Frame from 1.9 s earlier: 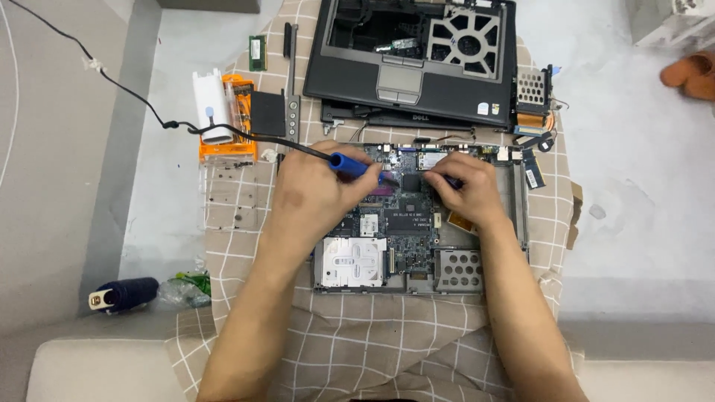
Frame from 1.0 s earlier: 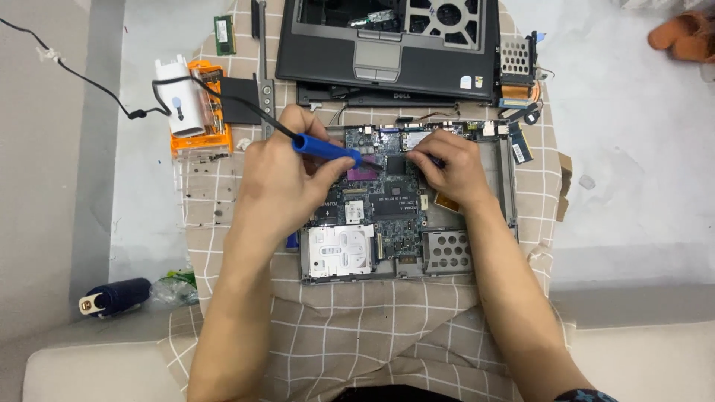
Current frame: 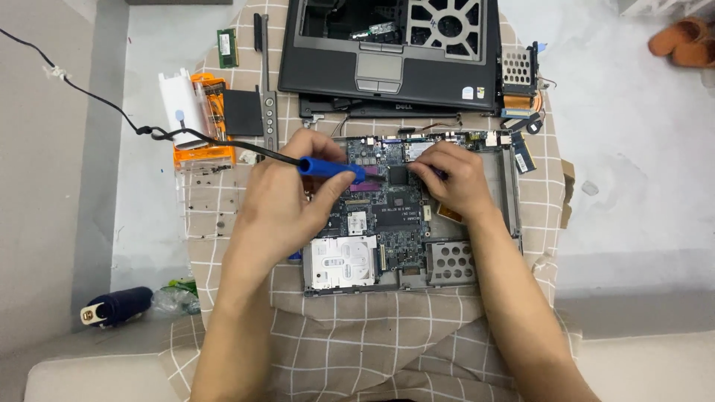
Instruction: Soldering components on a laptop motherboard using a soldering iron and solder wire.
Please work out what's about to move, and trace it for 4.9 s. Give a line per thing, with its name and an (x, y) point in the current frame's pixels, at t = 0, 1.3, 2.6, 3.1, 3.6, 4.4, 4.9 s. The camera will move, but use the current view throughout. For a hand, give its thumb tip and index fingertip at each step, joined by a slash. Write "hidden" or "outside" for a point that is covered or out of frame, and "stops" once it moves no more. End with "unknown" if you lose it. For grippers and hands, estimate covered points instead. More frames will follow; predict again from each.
blue-handled soldering iron: (344, 171) (330, 172) (260, 215) (249, 203) (288, 202) (313, 204) (315, 202)
thin solder wire: (408, 164) (456, 144) (523, 226) (437, 203) (386, 189) (380, 192) (379, 192)
left hand: (352, 180)/(341, 160) (327, 173)/(313, 163) (174, 203)/(175, 185) (173, 197)/(164, 179) (281, 202)/(266, 193) (313, 206)/(300, 194) (317, 205)/(304, 191)
right hand: (413, 161)/(418, 167) (465, 128)/(456, 144) (577, 234)/(550, 212) (519, 192)/(514, 193) (390, 182)/(398, 185) (385, 184)/(393, 186) (383, 184)/(392, 187)

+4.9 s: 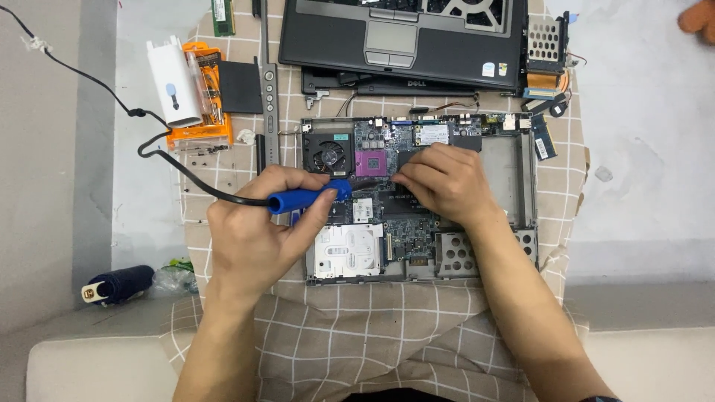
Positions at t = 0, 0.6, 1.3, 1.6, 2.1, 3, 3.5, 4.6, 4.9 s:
blue-handled soldering iron: (325, 193) (327, 194) (329, 195) (331, 195) (332, 196) (331, 195) (330, 195) (331, 167) (322, 171)
left hand: (327, 196)/(313, 180) (328, 195)/(314, 182) (331, 197)/(319, 185) (333, 196)/(321, 183) (334, 196)/(323, 184) (334, 197)/(322, 185) (335, 196)/(324, 184) (339, 161)/(323, 156) (328, 162)/(313, 159)
right hand: (396, 170)/(406, 174) (397, 170)/(405, 173) (396, 169)/(404, 173) (395, 169)/(405, 173) (395, 170)/(405, 174) (394, 169)/(402, 172) (395, 169)/(403, 173) (404, 176)/(414, 171) (411, 174)/(416, 172)

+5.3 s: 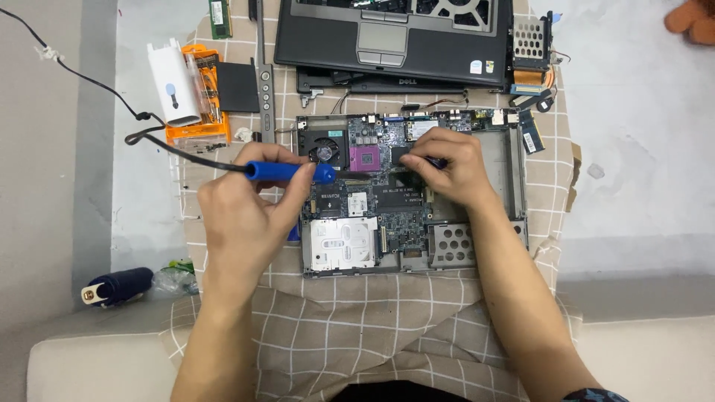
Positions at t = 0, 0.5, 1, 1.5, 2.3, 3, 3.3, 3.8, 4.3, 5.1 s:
blue-handled soldering iron: (311, 173) (290, 177) (283, 176) (280, 177) (280, 180) (300, 193) (306, 194) (309, 194) stops
thin solder wire: (399, 161) (402, 156) (403, 155) (410, 149) (429, 142) (394, 162) stops
left hand: (306, 168)/(296, 161) (273, 172)/(261, 173) (262, 168)/(252, 172) (255, 168)/(248, 172) (258, 170)/(241, 176) (299, 189)/(285, 195) (306, 191)/(295, 197) (310, 190)/(299, 196) (311, 190)/(300, 197) (315, 191)/(305, 197)
right hand: (405, 159)/(407, 158) (405, 152)/(411, 160) (406, 150)/(414, 159) (414, 144)/(418, 154) (432, 131)/(432, 143) (401, 155)/(407, 165) stops

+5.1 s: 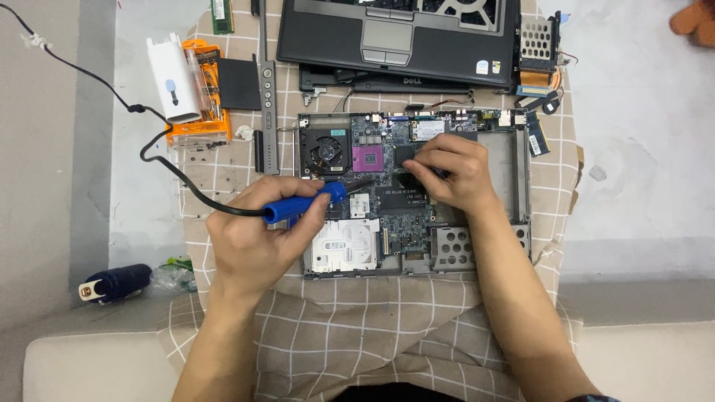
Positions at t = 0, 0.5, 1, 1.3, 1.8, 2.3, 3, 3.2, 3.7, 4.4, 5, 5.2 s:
blue-handled soldering iron: (322, 197) (322, 196) (322, 196) (322, 196) (321, 196) (301, 193) (295, 200) (301, 200) (299, 201) (305, 196) stops
thin solder wire: (402, 165) (402, 165) (402, 164) (402, 164) (402, 164) (402, 163) (381, 176) stops
left hand: (324, 193)/(313, 200) (326, 191)/(315, 197) (323, 192)/(315, 199) (326, 191)/(315, 197) (325, 191)/(314, 197) (301, 190)/(289, 197) (302, 195)/(290, 202) (308, 195)/(296, 201) (308, 194)/(296, 201) (314, 191)/(303, 195) stops
right hand: (408, 156)/(416, 168) (407, 157)/(416, 166) (408, 155)/(417, 167) (408, 155)/(417, 166) (408, 156)/(416, 167) (408, 155)/(416, 166) (387, 165)/(397, 173) stops

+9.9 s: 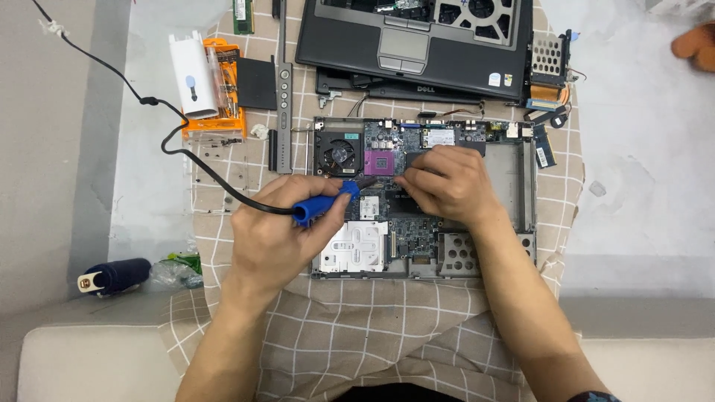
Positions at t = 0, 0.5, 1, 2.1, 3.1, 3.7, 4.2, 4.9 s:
blue-handled soldering iron: (335, 198) (335, 197) (335, 198) (335, 199) (350, 185) (350, 192) (344, 193) (341, 192)
left hand: (340, 193)/(333, 197) (343, 194)/(333, 197) (341, 195)/(335, 196) (341, 195)/(331, 198) (368, 182)/(362, 182) (368, 186)/(362, 186) (363, 187)/(357, 187) (358, 186)/(352, 186)

